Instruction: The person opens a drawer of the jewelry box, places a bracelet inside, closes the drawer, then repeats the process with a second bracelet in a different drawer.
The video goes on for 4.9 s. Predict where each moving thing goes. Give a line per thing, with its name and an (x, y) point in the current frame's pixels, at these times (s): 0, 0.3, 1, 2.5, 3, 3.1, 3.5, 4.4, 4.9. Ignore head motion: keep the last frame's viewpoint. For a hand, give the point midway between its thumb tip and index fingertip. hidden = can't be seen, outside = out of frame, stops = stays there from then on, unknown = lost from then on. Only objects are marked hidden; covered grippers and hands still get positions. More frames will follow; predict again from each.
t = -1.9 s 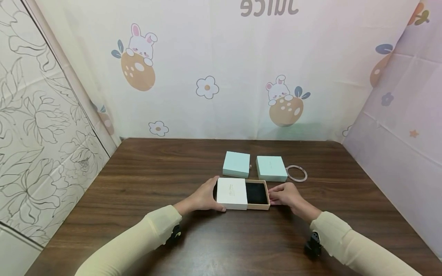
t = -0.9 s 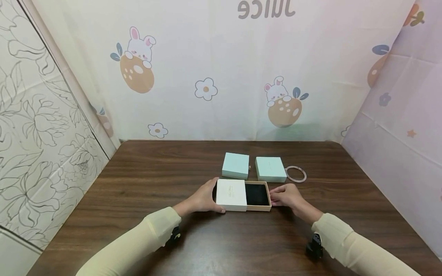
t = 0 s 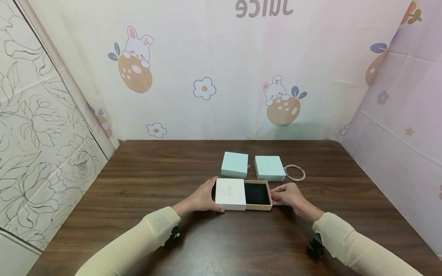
pale bangle bracelet: (294, 172) (294, 172) (294, 172) (297, 172) (300, 173) (300, 173) (300, 175) (272, 191) (262, 192)
right hand: (279, 196) (281, 195) (311, 167) (315, 172) (317, 175) (317, 175) (316, 178) (289, 189) (277, 189)

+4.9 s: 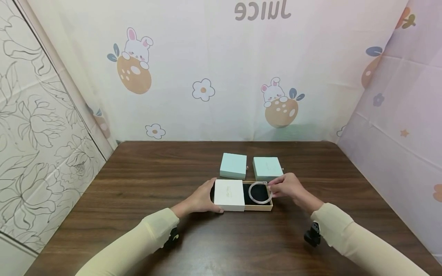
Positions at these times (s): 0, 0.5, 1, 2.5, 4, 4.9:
pale bangle bracelet: (260, 192) (257, 193) (256, 194) (250, 194) stops
right hand: (276, 190) (270, 190) (268, 189) (279, 196) (275, 195) (264, 195)

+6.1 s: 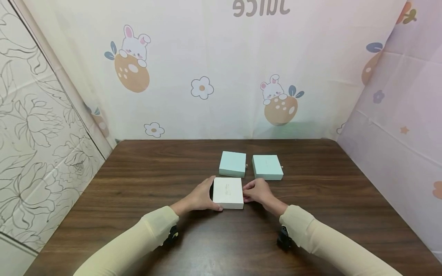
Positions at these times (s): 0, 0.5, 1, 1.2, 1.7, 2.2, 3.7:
white jewelry box with sliding drawer: (228, 192) (228, 193) (228, 192) (227, 192) (215, 192) (201, 181) hidden
left hand: (226, 193) (224, 192) (224, 195) (223, 195) (210, 194) (197, 184) unknown
right hand: (249, 194) (250, 196) (248, 200) (246, 200) (234, 198) (219, 187) unknown

